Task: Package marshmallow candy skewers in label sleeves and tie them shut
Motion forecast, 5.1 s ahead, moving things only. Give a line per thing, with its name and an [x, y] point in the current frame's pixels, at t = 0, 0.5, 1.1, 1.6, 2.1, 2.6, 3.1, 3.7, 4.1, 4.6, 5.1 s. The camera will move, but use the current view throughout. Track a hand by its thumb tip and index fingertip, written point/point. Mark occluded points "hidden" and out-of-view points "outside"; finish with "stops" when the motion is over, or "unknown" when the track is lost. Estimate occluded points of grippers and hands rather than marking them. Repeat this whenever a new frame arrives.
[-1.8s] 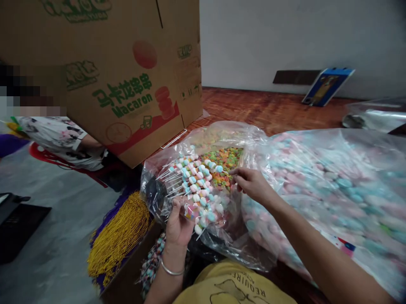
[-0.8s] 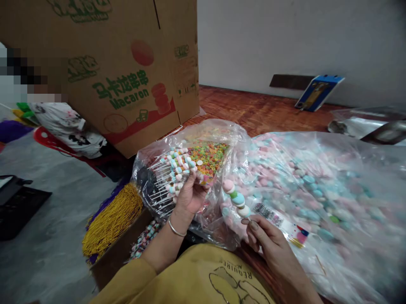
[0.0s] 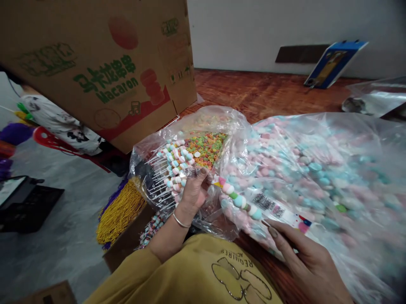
clear printed label sleeve: [213, 178] [219, 187] [230, 183] [240, 187] [244, 189] [244, 189] [249, 195] [262, 192] [266, 203] [262, 196] [274, 206]
pastel marshmallow skewer: [238, 199] [245, 209] [250, 204] [252, 210] [251, 212] [255, 208] [259, 211] [265, 209] [266, 212] [265, 209] [270, 214]
left hand: [205, 168]/[203, 174] [220, 176]/[215, 179] [233, 171]/[234, 177] [241, 173]/[241, 179] [247, 169]/[247, 175] [240, 172]/[247, 178] [254, 174]/[252, 184] [258, 175]/[264, 186] [270, 184]/[265, 193] [270, 173]/[262, 182] [281, 181]/[274, 194]
right hand: [271, 233]/[263, 225] [277, 240]/[267, 238] [273, 242]/[267, 238] [271, 246]/[264, 246] [269, 247]/[260, 245] [267, 241]/[265, 235] [282, 241]/[272, 246] [278, 241]/[272, 235] [272, 238]/[269, 230] [280, 237]/[270, 237] [277, 238]/[269, 233]

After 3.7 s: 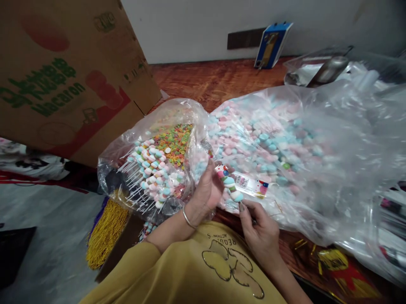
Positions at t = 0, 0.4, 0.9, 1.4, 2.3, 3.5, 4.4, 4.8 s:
clear printed label sleeve: [220, 170] [225, 178] [220, 173] [230, 178] [220, 172] [225, 177] [233, 180] [233, 178]
left hand: [213, 155]/[222, 164] [224, 161]/[225, 170] [221, 151]/[219, 161] [231, 156]/[231, 169] [224, 150]/[220, 160] [221, 147]/[226, 152] [227, 151]/[235, 162] [232, 150]/[233, 154]
right hand: [241, 207]/[237, 203] [236, 206]/[234, 201] [241, 203]/[236, 206] [239, 205]/[236, 203] [247, 205]/[237, 206] [249, 206]/[243, 216] [252, 202]/[244, 211] [250, 210]/[243, 206]

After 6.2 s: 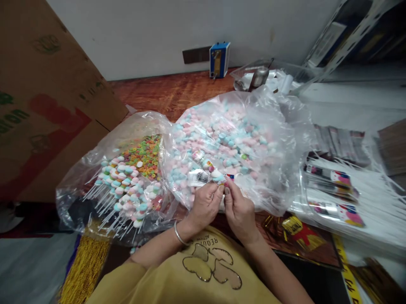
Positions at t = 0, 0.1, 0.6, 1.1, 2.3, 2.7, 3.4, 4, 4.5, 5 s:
clear printed label sleeve: [209, 166] [210, 166] [207, 173] [212, 175] [214, 179] [221, 192] [241, 187] [236, 180] [239, 206] [222, 186]
pastel marshmallow skewer: [212, 170] [213, 170] [209, 175] [213, 179] [213, 180] [220, 193] [238, 188] [235, 181] [236, 203] [222, 189]
gold twist tie: hidden hidden [223, 192] [221, 202] [201, 189] [208, 191] [222, 193] [224, 193] [220, 195] [218, 217]
left hand: [223, 187]/[218, 200] [225, 187]/[220, 201] [225, 190]/[220, 185] [225, 199]/[221, 194] [202, 188]/[205, 193] [209, 195]/[216, 196] [217, 194]/[223, 194] [224, 194]/[224, 192] [222, 194]/[227, 196] [197, 184]/[230, 198]
right hand: [226, 191]/[225, 176] [228, 193]/[225, 180] [229, 194]/[223, 194] [225, 203]/[221, 204] [249, 199]/[247, 204] [240, 190]/[239, 188] [224, 202]/[220, 196] [227, 194]/[224, 195] [224, 197]/[226, 199] [227, 209]/[222, 213]

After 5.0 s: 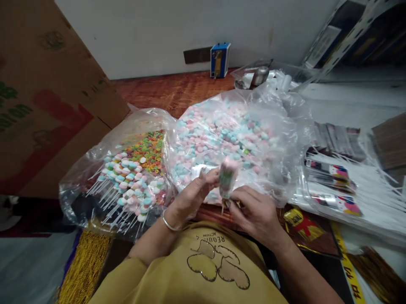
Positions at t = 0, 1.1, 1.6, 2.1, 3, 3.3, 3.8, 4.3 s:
clear printed label sleeve: hidden [199, 177] [212, 173] [220, 164] [212, 175] [211, 174] [212, 173] [207, 172]
left hand: [205, 173]/[236, 186] [88, 234]/[95, 229] [168, 234]/[173, 232] [240, 210]/[244, 193] [214, 173]/[208, 180] [211, 174]/[204, 180] [199, 167]/[199, 177] [201, 167]/[203, 173]
right hand: [233, 197]/[228, 201] [204, 184]/[202, 185] [221, 172]/[223, 166] [234, 167]/[228, 165] [224, 179]/[225, 185] [222, 177]/[222, 186] [223, 177]/[223, 187] [222, 181]/[227, 171]

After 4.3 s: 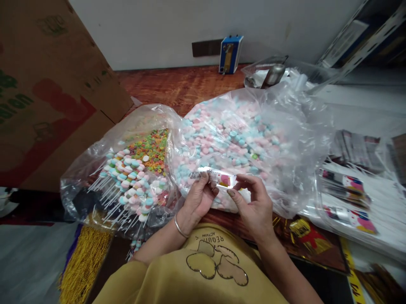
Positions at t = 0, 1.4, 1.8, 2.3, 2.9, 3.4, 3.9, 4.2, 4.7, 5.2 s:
clear printed label sleeve: [213, 177] [68, 230] [74, 223] [97, 210] [66, 233] [77, 222] [107, 204] [109, 193] [135, 176] [164, 174]
pastel marshmallow skewer: hidden hidden [108, 187] [137, 168] [137, 167] [137, 167] hidden hidden hidden hidden
pastel marshmallow skewer: hidden hidden hidden hidden hidden hidden [135, 173] [134, 167] [163, 179] [185, 182]
left hand: [208, 172]/[208, 177] [45, 233]/[65, 230] [51, 227]/[69, 227] [76, 208]/[90, 210] [38, 236]/[61, 234] [48, 223]/[71, 224] [86, 201]/[97, 206] [95, 188]/[101, 196] [124, 169]/[129, 177] [152, 165]/[153, 171]
right hand: [229, 189]/[235, 178] [111, 193]/[115, 192] [115, 192]/[125, 193] [151, 178]/[155, 176] [98, 189]/[100, 192] [131, 188]/[127, 191] [145, 178]/[147, 178] [144, 174]/[150, 178] [186, 193]/[187, 196] [208, 201]/[208, 202]

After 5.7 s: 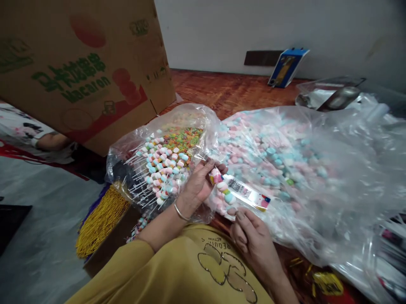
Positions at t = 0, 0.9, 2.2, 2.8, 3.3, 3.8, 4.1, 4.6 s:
clear printed label sleeve: [213, 173] [225, 177] [226, 176] [228, 177] [231, 176] [230, 175] [232, 175] [234, 175]
pastel marshmallow skewer: [225, 192] [231, 189] [233, 189] [234, 188] [237, 189] [236, 186] stops
left hand: [216, 158]/[213, 162] [226, 161]/[227, 168] [231, 160]/[229, 161] [233, 157]/[227, 167] [237, 162]/[233, 169] [229, 153]/[232, 167] [231, 155]/[235, 169] [237, 150]/[239, 151]
right hand: [237, 212]/[228, 215] [240, 206]/[232, 212] [244, 202]/[235, 207] [243, 210]/[239, 207] [247, 202]/[239, 209] [247, 206]/[242, 209] [244, 204]/[239, 208] [246, 198]/[238, 204]

